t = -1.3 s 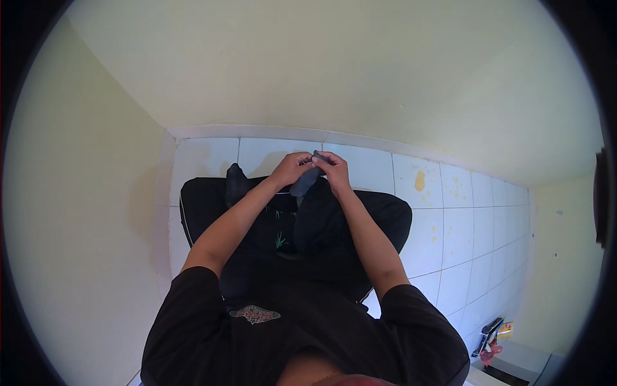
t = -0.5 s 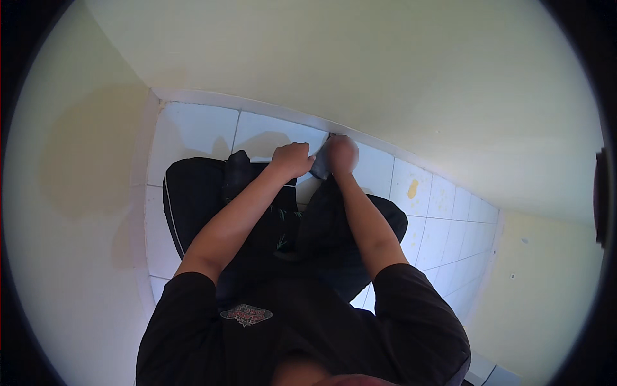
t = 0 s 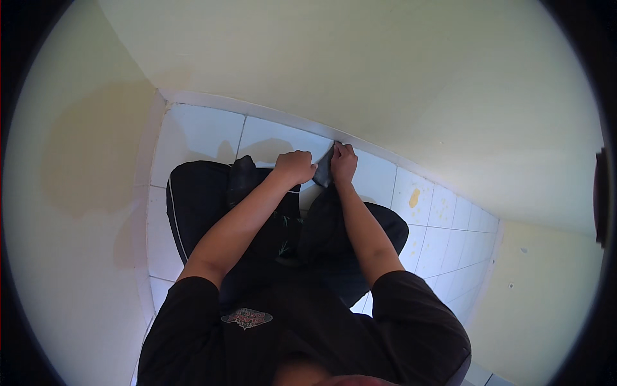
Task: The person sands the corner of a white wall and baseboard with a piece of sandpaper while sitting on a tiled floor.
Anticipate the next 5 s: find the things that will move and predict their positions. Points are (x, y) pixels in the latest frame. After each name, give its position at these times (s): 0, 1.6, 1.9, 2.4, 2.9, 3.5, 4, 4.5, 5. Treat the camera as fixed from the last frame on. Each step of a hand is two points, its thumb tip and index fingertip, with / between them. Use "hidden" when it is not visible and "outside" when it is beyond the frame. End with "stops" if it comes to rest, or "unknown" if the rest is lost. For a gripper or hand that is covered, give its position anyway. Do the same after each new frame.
dark gray sandpaper: (325, 168) (344, 169) (321, 166) (330, 168) (332, 164) (329, 165) (308, 156) (314, 152) (309, 145)
left hand: (315, 167)/(304, 164) (310, 169)/(297, 165) (310, 170)/(296, 167) (309, 169)/(296, 165) (309, 167)/(298, 159) (323, 164)/(320, 159) (311, 149)/(309, 150) (307, 152)/(304, 144) (306, 143)/(300, 118)
right hand: (337, 146)/(337, 144) (362, 155)/(362, 153) (331, 147)/(330, 143) (342, 149)/(342, 147) (348, 145)/(349, 142) (356, 151)/(353, 146) (329, 156)/(327, 153) (325, 159)/(327, 159) (315, 185)/(310, 186)

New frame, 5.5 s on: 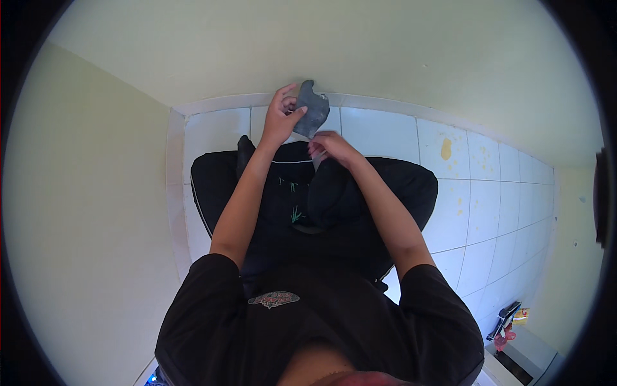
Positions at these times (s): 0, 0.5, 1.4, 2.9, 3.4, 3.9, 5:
dark gray sandpaper: (311, 109) (294, 106) (320, 124) (339, 124) (355, 110) (361, 106) (378, 108)
left hand: (306, 110)/(297, 85) (293, 106)/(282, 83) (313, 123)/(311, 99) (307, 121)/(303, 117) (301, 117)/(301, 128) (299, 121)/(295, 124) (295, 129)/(291, 129)
right hand: (310, 147)/(309, 148) (288, 155)/(285, 153) (341, 121)/(340, 120) (346, 114)/(347, 113) (362, 103)/(364, 106) (367, 100)/(369, 105) (384, 101)/(386, 106)

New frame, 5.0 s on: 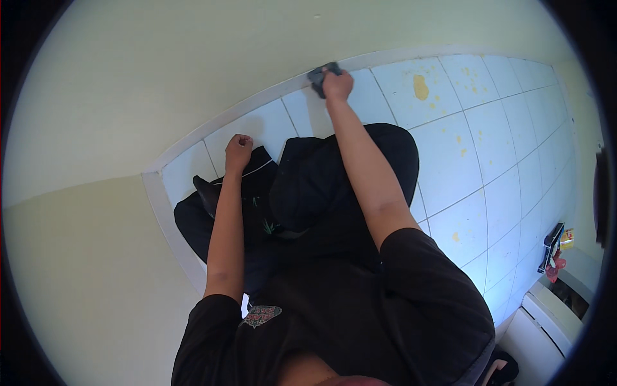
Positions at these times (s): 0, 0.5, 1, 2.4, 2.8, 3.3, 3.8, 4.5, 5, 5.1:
dark gray sandpaper: (323, 78) (347, 70) (371, 67) (362, 66) (345, 72) (322, 80) (318, 80) (311, 84) stops
right hand: (324, 68)/(330, 72) (355, 60)/(359, 65) (377, 59)/(382, 65) (365, 61)/(371, 64) (344, 66)/(353, 68) (322, 71)/(329, 73) (320, 69)/(328, 72) (308, 74)/(318, 75) (308, 78)/(315, 80) (308, 79)/(314, 82)

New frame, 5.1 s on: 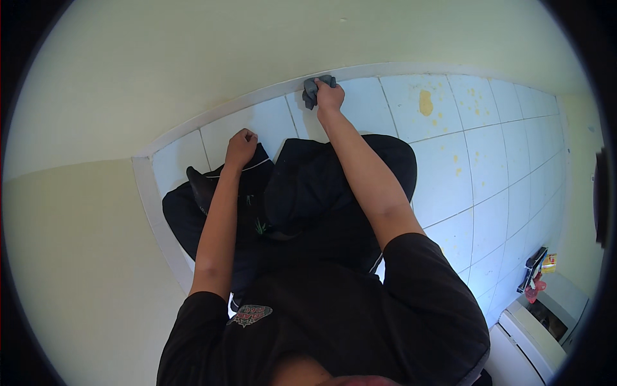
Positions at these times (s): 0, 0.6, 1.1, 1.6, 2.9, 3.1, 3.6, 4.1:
dark gray sandpaper: (316, 89) (314, 87) (316, 86) (299, 89) (340, 80) (315, 87) (310, 88) (322, 85)
right hand: (314, 80)/(320, 84) (314, 77)/(321, 81) (315, 76)/(323, 79) (302, 79)/(313, 82) (341, 70)/(347, 73) (319, 76)/(324, 78) (309, 80)/(318, 80) (319, 74)/(326, 75)

